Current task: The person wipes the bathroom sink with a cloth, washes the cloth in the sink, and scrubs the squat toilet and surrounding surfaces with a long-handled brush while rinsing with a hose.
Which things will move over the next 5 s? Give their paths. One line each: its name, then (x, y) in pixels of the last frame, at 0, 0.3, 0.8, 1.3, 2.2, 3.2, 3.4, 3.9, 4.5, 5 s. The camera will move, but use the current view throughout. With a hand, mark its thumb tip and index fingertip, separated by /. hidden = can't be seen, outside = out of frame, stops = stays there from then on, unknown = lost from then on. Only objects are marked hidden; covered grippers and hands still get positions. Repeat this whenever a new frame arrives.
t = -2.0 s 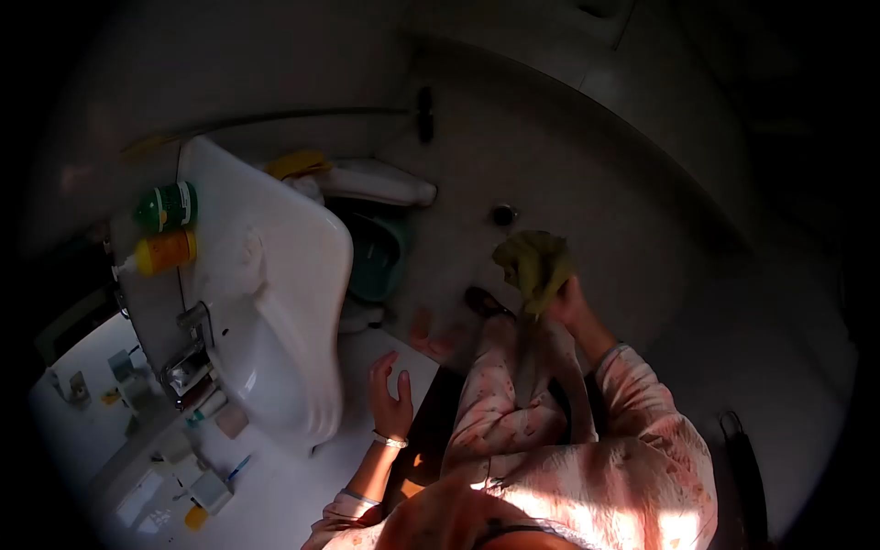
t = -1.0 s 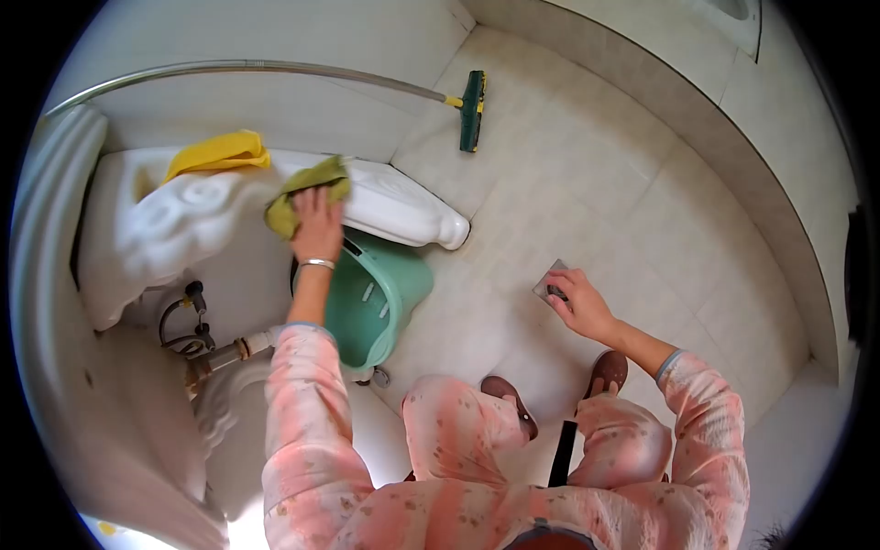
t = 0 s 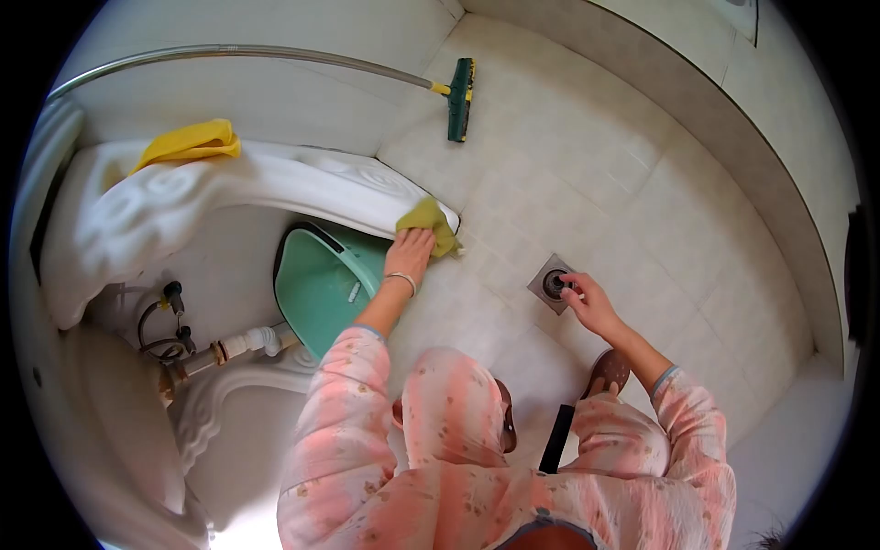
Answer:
olive green cloth: (430, 224) (283, 198) (388, 231) (344, 223) (111, 321) (323, 165) (424, 208) (383, 166) (323, 170) (265, 176)
left hand: (425, 248)/(427, 229) (312, 215)/(279, 200) (407, 240)/(383, 235) (371, 234)/(343, 229) (118, 284)/(96, 303) (323, 165)/(310, 159) (415, 191)/(396, 184) (381, 179)/(375, 172) (432, 264)/(446, 246) (245, 199)/(254, 196)
right hand: (565, 291)/(564, 279) (587, 295)/(582, 289) (575, 296)/(570, 292) (572, 298)/(567, 295) (571, 306)/(565, 308) (572, 316)/(566, 319) (568, 315)/(561, 317) (580, 323)/(574, 325) (584, 324)/(577, 327) (585, 308)/(577, 313)

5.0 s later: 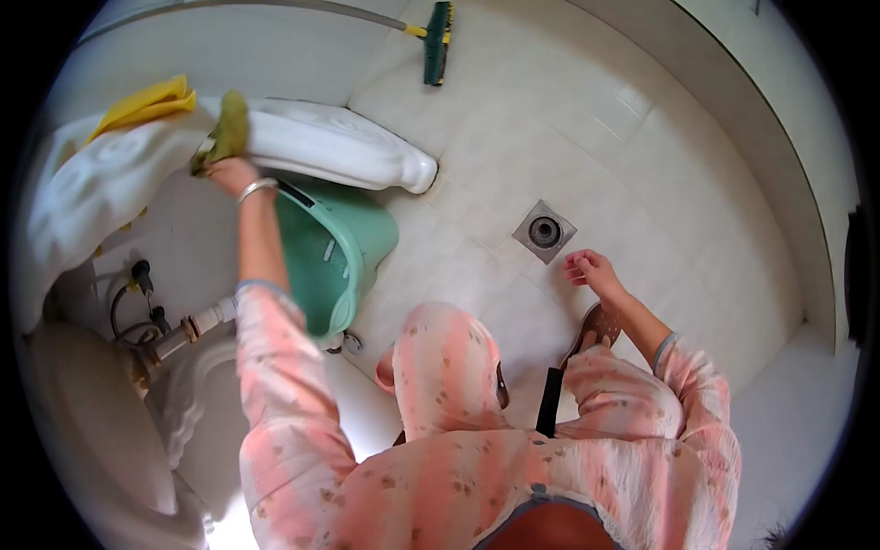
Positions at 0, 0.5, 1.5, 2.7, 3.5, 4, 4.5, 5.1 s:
olive green cloth: (227, 132) (426, 213) (311, 288) (232, 372) (228, 453) (262, 401) (223, 375) (315, 362)
left hand: (206, 158)/(216, 155) (388, 196)/(402, 202) (288, 248)/(296, 252) (202, 381)/(205, 356) (184, 461)/(182, 431) (225, 433)/(225, 427) (210, 385)/(210, 395) (302, 347)/(298, 366)
right hand: (578, 256)/(569, 261) (574, 258)/(566, 262) (568, 255)/(560, 259) (557, 252)/(549, 257) (537, 231)/(531, 239) (555, 251)/(548, 257) (570, 174)/(566, 179) (543, 241)/(544, 245)

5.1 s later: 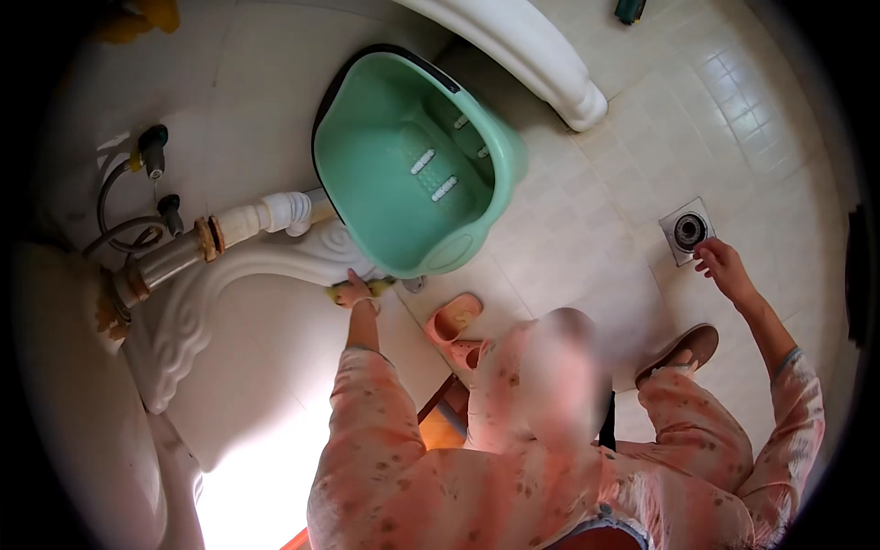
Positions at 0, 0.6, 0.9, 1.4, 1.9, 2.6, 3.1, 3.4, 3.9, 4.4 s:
olive green cloth: (363, 287) (514, 302) (686, 206) hidden hidden hidden hidden hidden hidden hidden
left hand: (352, 267)/(340, 287) (533, 282)/(516, 291) (714, 248)/(695, 236) unknown
right hand: (703, 250)/(698, 253) (720, 231)/(713, 228) (817, 250)/(801, 245) unknown

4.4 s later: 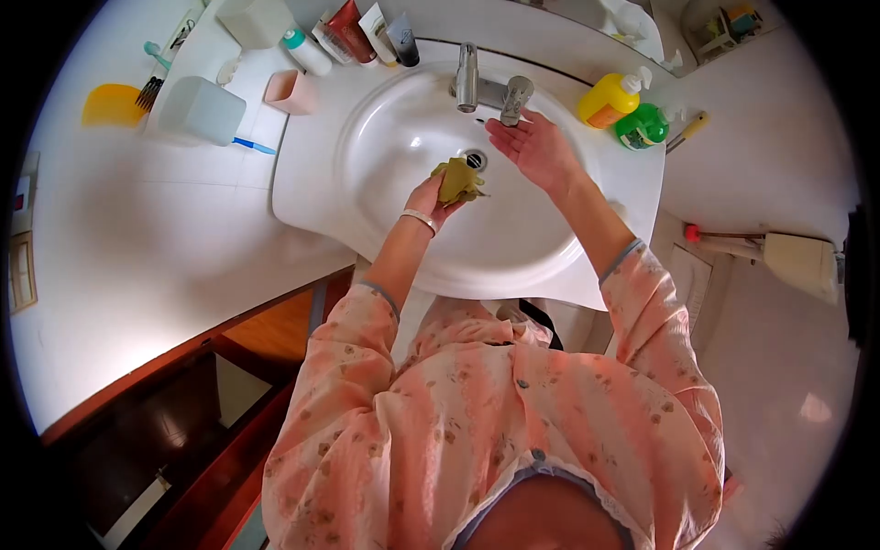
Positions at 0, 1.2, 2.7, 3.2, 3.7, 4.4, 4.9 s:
olive green cloth: (459, 180) hidden (432, 165) (454, 163) (452, 182) (447, 192) (448, 194)
left hand: (443, 172)/(452, 169) (452, 147)/(478, 142) (440, 155)/(459, 154) (455, 152)/(477, 155) (446, 145)/(461, 158) (462, 167)/(460, 173) (461, 151)/(464, 170)
right hand: (524, 116)/(506, 120) (468, 145)/(470, 152) (426, 169)/(426, 157) (453, 161)/(466, 152) (518, 99)/(499, 104) (464, 157)/(442, 169) (461, 166)/(442, 186)

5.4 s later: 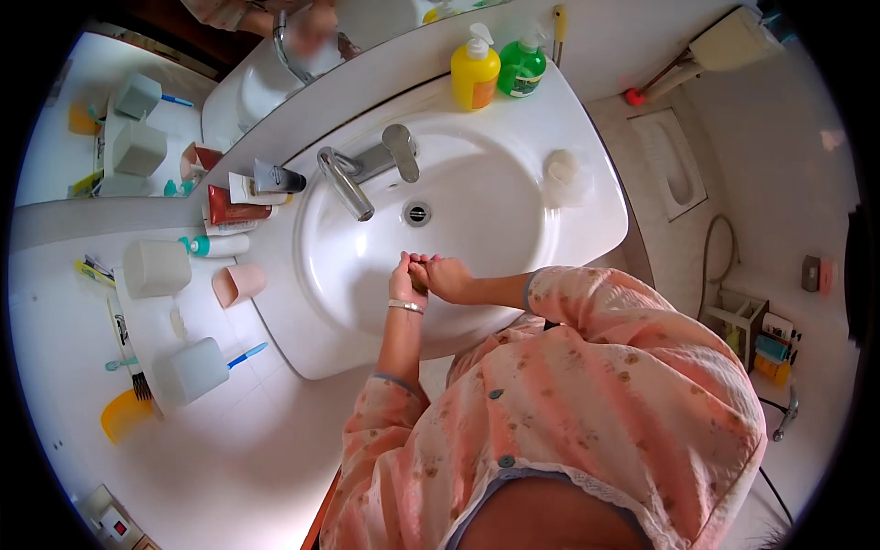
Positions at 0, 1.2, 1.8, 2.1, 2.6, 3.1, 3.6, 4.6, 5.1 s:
olive green cloth: (418, 274) (419, 266) (552, 165) (541, 133) hidden hidden hidden hidden hidden
long grey hose: hidden (716, 281) (716, 281) (716, 281) (716, 281) (716, 281) (716, 281) (712, 253) (733, 269)
left hand: (403, 251)/(415, 259) (394, 267)/(408, 252) (552, 171)/(536, 149) (528, 144)/(519, 121) (680, 177)/(680, 153) (720, 217)/(720, 207) (666, 252)/(659, 250) (730, 200)/(729, 211) (736, 254)/(733, 250)
right hand: (418, 274)/(423, 265) (396, 288)/(402, 250) (627, 266)/(615, 263) (668, 286)/(659, 282) (712, 307)/(706, 306) (705, 311)/(699, 310) (709, 251)/(712, 250) (704, 297)/(706, 291) (757, 250)/(748, 242)

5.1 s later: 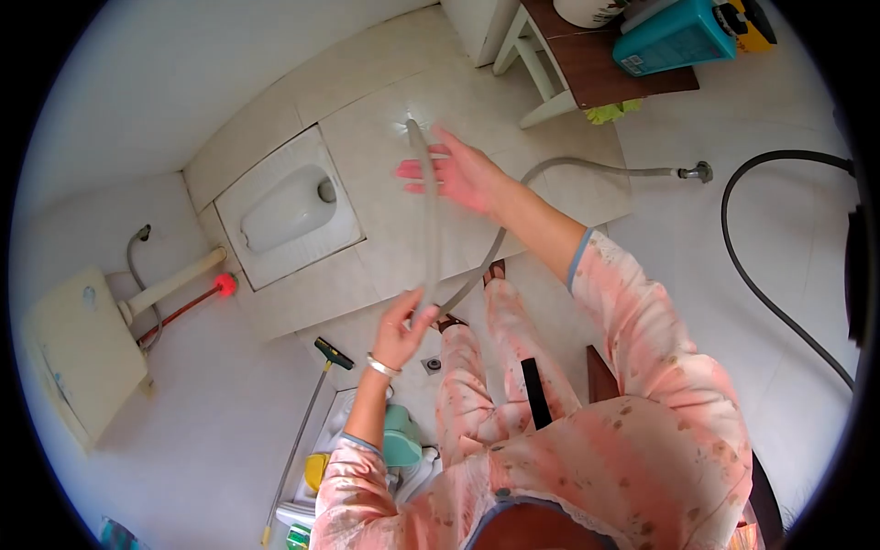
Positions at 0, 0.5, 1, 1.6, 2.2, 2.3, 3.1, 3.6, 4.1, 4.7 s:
long grey hose: (474, 278) (464, 325) (468, 290) (479, 288) (492, 207) (491, 208) (480, 259) (480, 245) (480, 254) (480, 271)
left hand: (429, 307)/(423, 284) (334, 237)/(369, 232) (315, 290)/(330, 285) (383, 287)/(397, 288) (447, 282)/(454, 287) (447, 281)/(454, 286) (435, 261)/(446, 269) (428, 227)/(446, 234) (406, 195)/(427, 199) (313, 173)/(346, 173)
right hand: (446, 124)/(420, 148) (386, 326)/(391, 303) (663, 184)/(669, 166) (652, 213)/(644, 216) (438, 221)/(433, 234) (432, 219)/(434, 232) (403, 200)/(414, 208) (451, 161)/(454, 158) (515, 165)/(513, 166) (427, 328)/(403, 310)

